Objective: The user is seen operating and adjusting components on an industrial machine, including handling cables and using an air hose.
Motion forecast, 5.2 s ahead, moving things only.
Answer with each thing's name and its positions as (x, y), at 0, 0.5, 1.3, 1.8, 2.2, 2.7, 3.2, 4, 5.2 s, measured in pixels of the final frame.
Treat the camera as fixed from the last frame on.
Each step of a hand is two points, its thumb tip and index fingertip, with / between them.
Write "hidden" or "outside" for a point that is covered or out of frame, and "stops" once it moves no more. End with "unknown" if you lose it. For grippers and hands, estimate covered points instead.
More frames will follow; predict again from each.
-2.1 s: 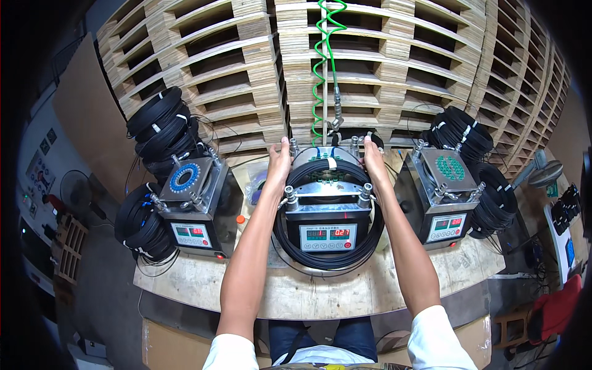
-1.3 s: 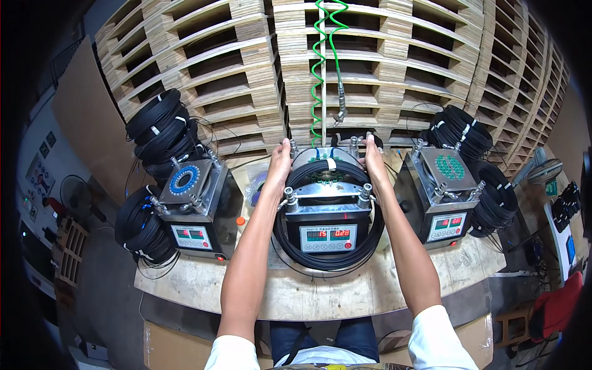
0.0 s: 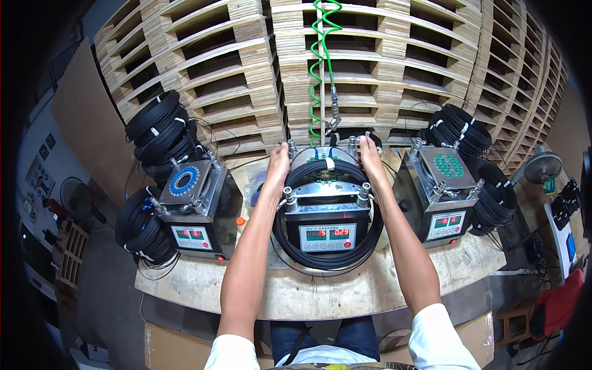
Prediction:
left hand: (280, 142)/(285, 149) (281, 142)/(284, 149) (283, 142)/(281, 148) (282, 141)/(284, 147) (281, 142)/(287, 151) (281, 146)/(281, 153) (291, 148)/(284, 151) (281, 143)/(286, 150) (273, 145)/(276, 148)
right hand: (358, 137)/(358, 137) (356, 137)/(351, 146) (359, 138)/(355, 143) (360, 136)/(356, 138) (358, 132)/(354, 146) (350, 133)/(350, 142) (342, 136)/(355, 136) (343, 144)/(342, 129) (356, 148)/(359, 136)

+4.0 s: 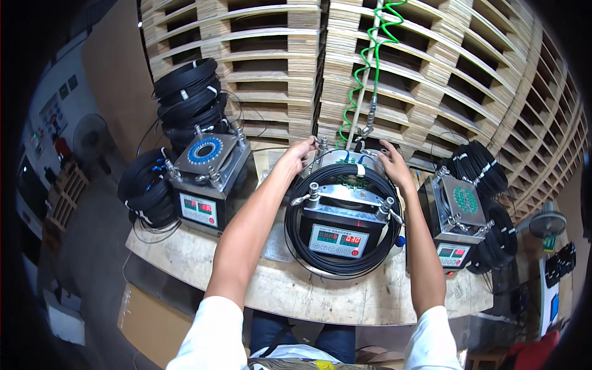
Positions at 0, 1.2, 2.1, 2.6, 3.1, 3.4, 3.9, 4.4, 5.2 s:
left hand: (314, 137)/(317, 145) (310, 137)/(311, 141) (326, 206)/(320, 202) (331, 198)/(319, 188) (327, 197)/(311, 170) (330, 198)/(313, 169) (334, 200)/(314, 169) (344, 150)/(342, 136) (346, 158)/(343, 153)
right hand: (376, 154)/(378, 139) (389, 162)/(394, 151) (390, 162)/(393, 151) (406, 183)/(408, 183) (392, 215)/(403, 210) (395, 216)/(404, 209) (363, 211)/(364, 205) (360, 162)/(359, 154) (369, 164)/(371, 158)

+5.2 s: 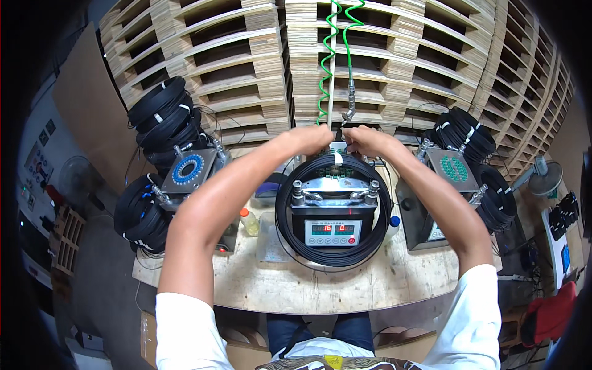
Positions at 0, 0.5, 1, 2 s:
left hand: (332, 150)/(328, 146) (293, 120)/(296, 117) (344, 138)/(341, 137) (324, 155)/(338, 151)
right hand: (355, 152)/(356, 146) (371, 136)/(367, 131) (347, 146)/(343, 131) (371, 161)/(354, 152)

